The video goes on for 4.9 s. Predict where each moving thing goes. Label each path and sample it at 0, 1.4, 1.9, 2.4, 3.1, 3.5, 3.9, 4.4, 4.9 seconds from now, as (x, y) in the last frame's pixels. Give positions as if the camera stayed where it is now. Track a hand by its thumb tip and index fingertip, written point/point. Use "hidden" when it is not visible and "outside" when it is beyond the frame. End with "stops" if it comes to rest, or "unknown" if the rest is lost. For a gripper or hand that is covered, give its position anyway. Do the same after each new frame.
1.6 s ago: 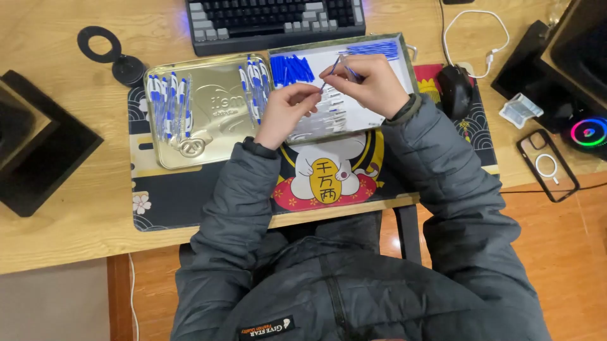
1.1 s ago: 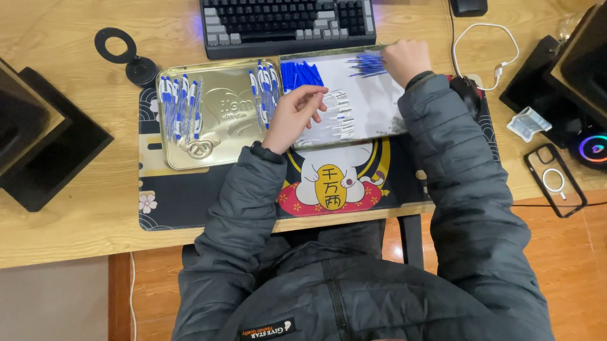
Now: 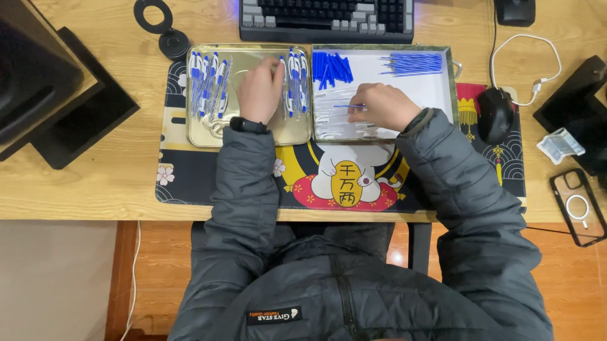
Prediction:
blue ink refill: (349, 106) (385, 84) (382, 93) (373, 108) (366, 113) (369, 111) (385, 91) (392, 105) (406, 100)
clear pen barrel with white clip: (282, 76) (365, 85) (347, 73) (343, 74) (342, 85) (343, 85) (348, 92) (352, 95) (346, 96)
left hand: (281, 65)/(280, 66) (355, 101)/(360, 85) (339, 82)/(346, 71) (334, 78)/(338, 73) (341, 83)/(340, 71) (343, 84)/(342, 71) (351, 95)/(351, 80) (357, 100)/(351, 96) (355, 98)/(350, 93)
right hand: (348, 118)/(353, 112) (374, 90)/(373, 83) (374, 93)/(367, 80) (363, 101)/(354, 88) (356, 106)/(351, 92) (357, 101)/(351, 90) (382, 91)/(369, 84) (370, 93)/(364, 83) (373, 88)/(370, 81)

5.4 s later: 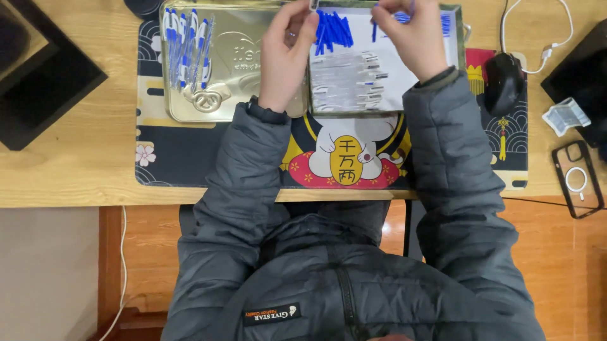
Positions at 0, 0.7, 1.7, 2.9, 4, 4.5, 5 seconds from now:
blue ink refill: (412, 7) (392, 23) (456, 56) hidden hidden hidden (375, 73)
clear pen barrel with white clip: (312, 9) (314, 48) (418, 31) (445, 35) (399, 13) (405, 13) (354, 75)
blue ink refill: hidden hidden (381, 57) (376, 18) (406, 22) (411, 24) hidden
left hand: (313, 20)/(313, 1) (308, 22)/(308, 5) (366, 72)/(372, 63) (350, 51)/(354, 42) (348, 53)/(352, 40) (329, 42)/(335, 36) (206, 29)/(199, 21)
right hand: (376, 9)/(382, 1) (368, 20)/(359, 44) (413, 33)/(409, 24) (435, 60)/(440, 61) (418, 17)/(418, 17) (420, 21)/(427, 16) (373, 82)/(377, 66)

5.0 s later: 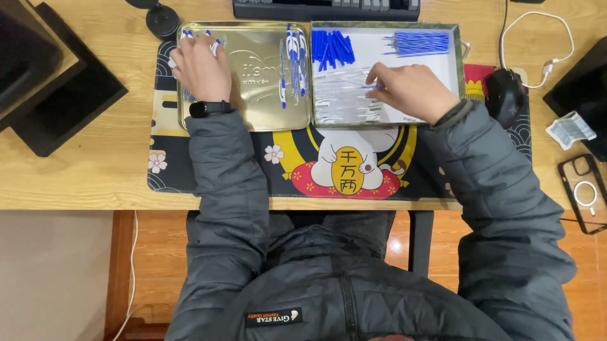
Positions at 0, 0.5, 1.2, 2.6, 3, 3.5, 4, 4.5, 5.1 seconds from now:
blue ink refill: (372, 86) (364, 102) (390, 72) (384, 84) (382, 89) (384, 86) (402, 68) (392, 73) (437, 68)
clear pen barrel with white clip: (353, 88) (347, 104) hidden hidden hidden hidden hidden hidden hidden
clear pen barrel with white clip: hidden hidden hidden (337, 61) (347, 80) (345, 75) (341, 68) (342, 82) (344, 81)
blue pen plunger: hidden hidden hidden hidden hidden hidden hidden (364, 69) (388, 63)
left hand: (217, 47)/(211, 40) (219, 57)/(213, 45) (199, 58)/(198, 34) (341, 64)/(340, 46) (341, 64)/(340, 49) (349, 70)/(342, 50) (351, 74)/(346, 59) (352, 82)/(348, 74) (353, 82)/(354, 74)
right hand: (371, 95)/(374, 79) (360, 119)/(359, 109) (374, 76)/(365, 82) (366, 79)/(364, 60) (365, 77)/(359, 66) (362, 79)/(355, 71) (390, 65)/(379, 57) (364, 74)/(362, 68) (408, 60)/(403, 54)

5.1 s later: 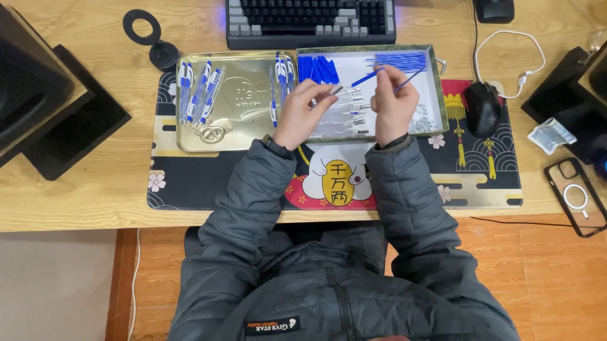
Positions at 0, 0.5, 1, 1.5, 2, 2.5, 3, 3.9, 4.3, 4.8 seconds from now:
blue ink refill: (408, 81) (358, 57) (325, 42) (346, 53) (372, 67) (414, 27) (400, 56) (382, 92) hidden hidden
clear pen barrel with white clip: (325, 96) (293, 65) (288, 65) (305, 75) (354, 56) (384, 21) (377, 54) (369, 94) (370, 51) (405, 48)
blue pen plunger: (364, 79) (346, 81) (314, 62) hidden hidden hidden hidden hidden hidden hidden
blue ink refill: hidden hidden hidden hidden hidden (326, 72) (316, 71) (328, 92) (382, 66) (396, 59)
left hand: (333, 97)/(334, 89) (296, 71)/(299, 69) (292, 68)/(292, 59) (299, 70)/(291, 61) (329, 92)/(331, 83) (323, 87)/(327, 80) (316, 80)/(321, 75) (334, 94)/(327, 89) (326, 91)/(316, 67) (212, 83)/(208, 76)
right hand: (381, 74)/(376, 70) (345, 65)/(346, 70) (314, 53)/(321, 59) (321, 97)/(316, 74) (349, 61)/(345, 66) (380, 21)/(373, 21) (393, 49)/(399, 46) (371, 98)/(370, 88) (380, 61)/(389, 65) (398, 59)/(412, 56)

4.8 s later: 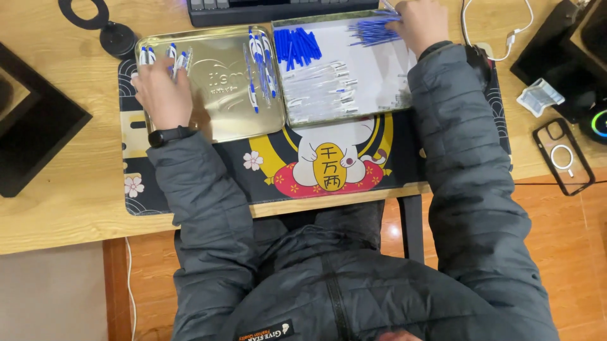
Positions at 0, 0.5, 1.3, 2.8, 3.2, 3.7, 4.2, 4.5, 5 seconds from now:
blue ink refill: hidden hidden (364, 70) (355, 56) (353, 62) (336, 73) (335, 84) (329, 88) (338, 71)
clear pen barrel with white clip: (391, 9) (335, 74) hidden hidden hidden hidden hidden hidden hidden
clear pen barrel with white clip: hidden hidden (190, 67) (269, 65) (275, 48) (290, 58) (302, 72) (297, 68) (301, 72)
left hand: (179, 69)/(173, 60) (183, 75)/(176, 65) (204, 73)/(192, 66) (261, 49)/(281, 58) (277, 53)/(287, 55) (294, 63)/(289, 53) (302, 67)/(295, 49) (293, 63)/(287, 53) (300, 68)/(294, 59)
right hand: (384, 23)/(399, 18) (348, 79)/(340, 62) (353, 66)/(347, 68) (336, 52)/(329, 39) (329, 55)/(321, 46) (314, 66)/(307, 54) (311, 76)/(303, 63) (306, 77)/(299, 63) (312, 69)/(305, 63)

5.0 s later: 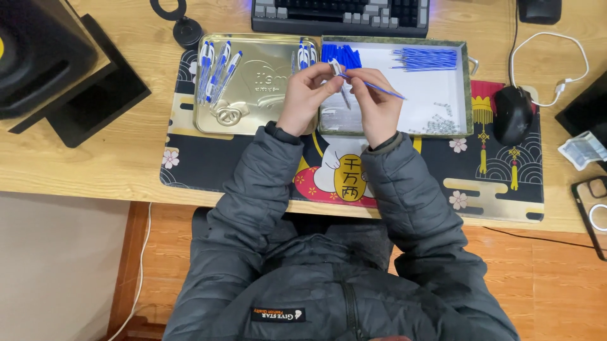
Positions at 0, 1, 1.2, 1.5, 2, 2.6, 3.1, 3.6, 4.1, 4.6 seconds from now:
blue ink refill: (376, 86) (381, 76) (391, 79) (432, 72) (351, 40) (345, 20) (350, 83) (406, 53) (391, 69) (378, 83)
clear pen barrel with white clip: (341, 82) (338, 82) (339, 82) (342, 82) (308, 49) (299, 46) (316, 65) (368, 50) (379, 26) (358, 82)
blue pen plunger: hidden (359, 72) (362, 71) (388, 61) (341, 55) hidden hidden hidden hidden hidden
blue ink refill: hidden hidden hidden hidden hidden hidden hidden hidden (361, 60) (318, 41)
left hand: (342, 79)/(338, 71) (347, 81)/(340, 80) (348, 82)/(340, 81) (345, 84)/(348, 77) (308, 56)/(317, 56) (302, 51)/(303, 36) (305, 53)/(293, 30) (334, 70)/(335, 60) (348, 85)/(351, 76) (317, 62)/(318, 53)
right hand: (352, 81)/(347, 75) (356, 75)/(355, 70) (365, 72)/(361, 67) (405, 56)/(400, 49) (342, 49)/(347, 56) (339, 21)/(340, 42) (329, 96)/(326, 101) (371, 52)/(369, 56) (402, 10)/(403, 5) (367, 87)/(369, 80)

